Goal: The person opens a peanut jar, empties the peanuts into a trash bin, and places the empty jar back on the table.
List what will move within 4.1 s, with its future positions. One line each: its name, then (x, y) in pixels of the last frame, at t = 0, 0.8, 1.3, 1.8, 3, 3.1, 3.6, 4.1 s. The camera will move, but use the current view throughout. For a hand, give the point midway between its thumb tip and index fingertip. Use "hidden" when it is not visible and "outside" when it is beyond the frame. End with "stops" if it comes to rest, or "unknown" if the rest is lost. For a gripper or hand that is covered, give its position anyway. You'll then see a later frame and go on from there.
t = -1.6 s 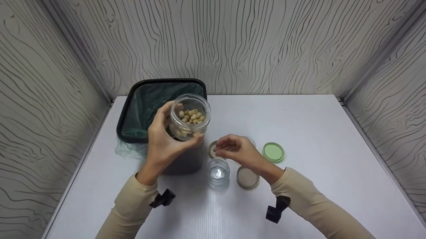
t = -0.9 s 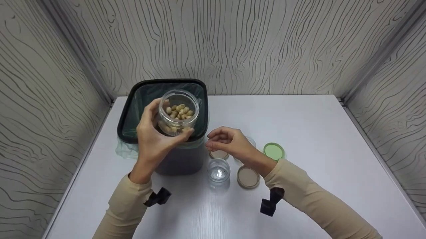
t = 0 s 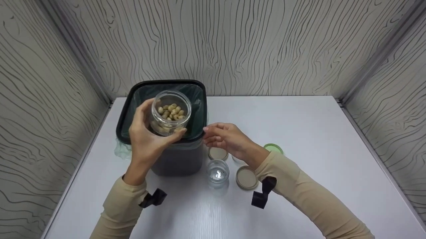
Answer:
clear peanut jar: (169, 114) (157, 112) (152, 110) (146, 108) (139, 101) (138, 100) (140, 104) (140, 104)
left hand: (175, 120) (163, 119) (158, 117) (152, 115) (139, 106) (139, 106) (140, 107) (144, 110)

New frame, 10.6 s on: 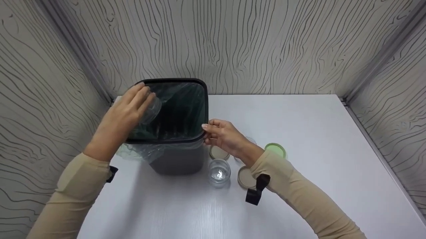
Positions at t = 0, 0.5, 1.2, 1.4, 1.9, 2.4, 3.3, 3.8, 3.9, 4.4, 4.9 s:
clear peanut jar: (145, 107) (146, 107) (146, 107) (147, 108) (146, 110) (143, 109) (145, 111) (146, 112) (147, 113) (149, 116) (157, 118)
left hand: (148, 107) (152, 107) (149, 107) (149, 107) (145, 108) (143, 111) (146, 117) (147, 119) (148, 120) (152, 123) (158, 125)
right hand: (209, 134) (210, 134) (210, 134) (209, 134) (210, 134) (210, 134) (214, 136) (216, 139) (217, 139) (224, 141) (233, 141)

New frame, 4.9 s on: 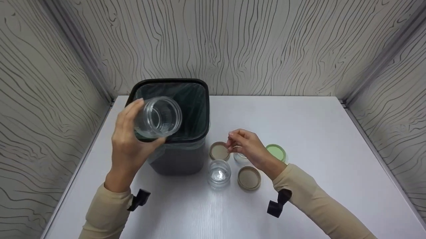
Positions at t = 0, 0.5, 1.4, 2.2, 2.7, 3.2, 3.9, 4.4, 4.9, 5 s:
clear peanut jar: (158, 118) (167, 123) (186, 131) (210, 144) (224, 155) (234, 163) (244, 174) (253, 174) stops
left hand: (160, 125) (168, 130) (189, 137) (213, 150) (226, 161) (239, 169) (249, 179) (259, 179) stops
right hand: (234, 143) (242, 146) (250, 151) (257, 151) (260, 151) (268, 151) (275, 152) stops

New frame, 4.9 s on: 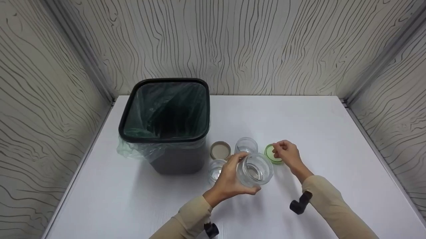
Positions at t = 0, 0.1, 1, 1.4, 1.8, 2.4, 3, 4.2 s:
clear peanut jar: (254, 171) (256, 173) (268, 183) (274, 186) (278, 186) (280, 183) (282, 182) (283, 178)
left hand: (260, 177) (261, 179) (273, 189) (280, 192) (284, 192) (285, 190) (285, 188) (286, 184)

